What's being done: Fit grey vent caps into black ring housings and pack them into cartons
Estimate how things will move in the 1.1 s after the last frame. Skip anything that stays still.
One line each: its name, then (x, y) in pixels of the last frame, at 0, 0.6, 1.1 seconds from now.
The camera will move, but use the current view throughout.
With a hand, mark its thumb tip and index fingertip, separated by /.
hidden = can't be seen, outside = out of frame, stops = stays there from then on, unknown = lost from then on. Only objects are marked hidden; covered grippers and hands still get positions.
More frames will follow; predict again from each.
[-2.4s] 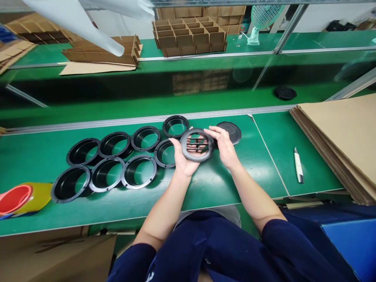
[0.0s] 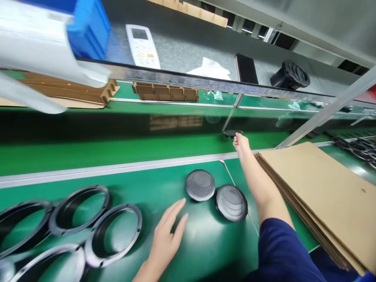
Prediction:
grey round vent cap: hidden (136, 246) (151, 245)
left hand: (184, 219)/(185, 202) (113, 215)/(144, 190) (135, 203)/(162, 192)

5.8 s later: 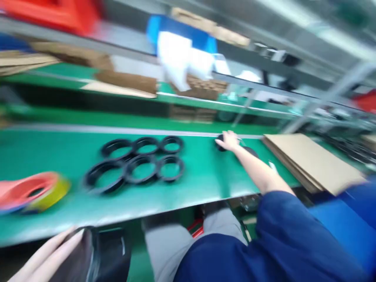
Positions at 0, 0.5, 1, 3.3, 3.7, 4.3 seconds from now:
flat cardboard sheet: (311, 158) (311, 158) (317, 151) hidden hidden hidden

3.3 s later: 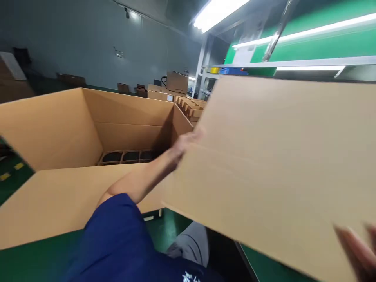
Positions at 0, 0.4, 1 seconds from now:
flat cardboard sheet: (276, 168) (12, 91) (131, 147)
left hand: (215, 148)/(221, 150) (61, 136)/(78, 143) (111, 175)/(108, 173)

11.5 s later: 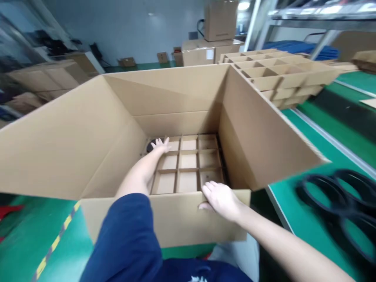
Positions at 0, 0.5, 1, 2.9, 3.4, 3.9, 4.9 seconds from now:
grey round vent cap: (154, 146) hidden hidden hidden hidden hidden (156, 165)
right hand: (197, 206)/(204, 195) outside/(373, 259) unknown

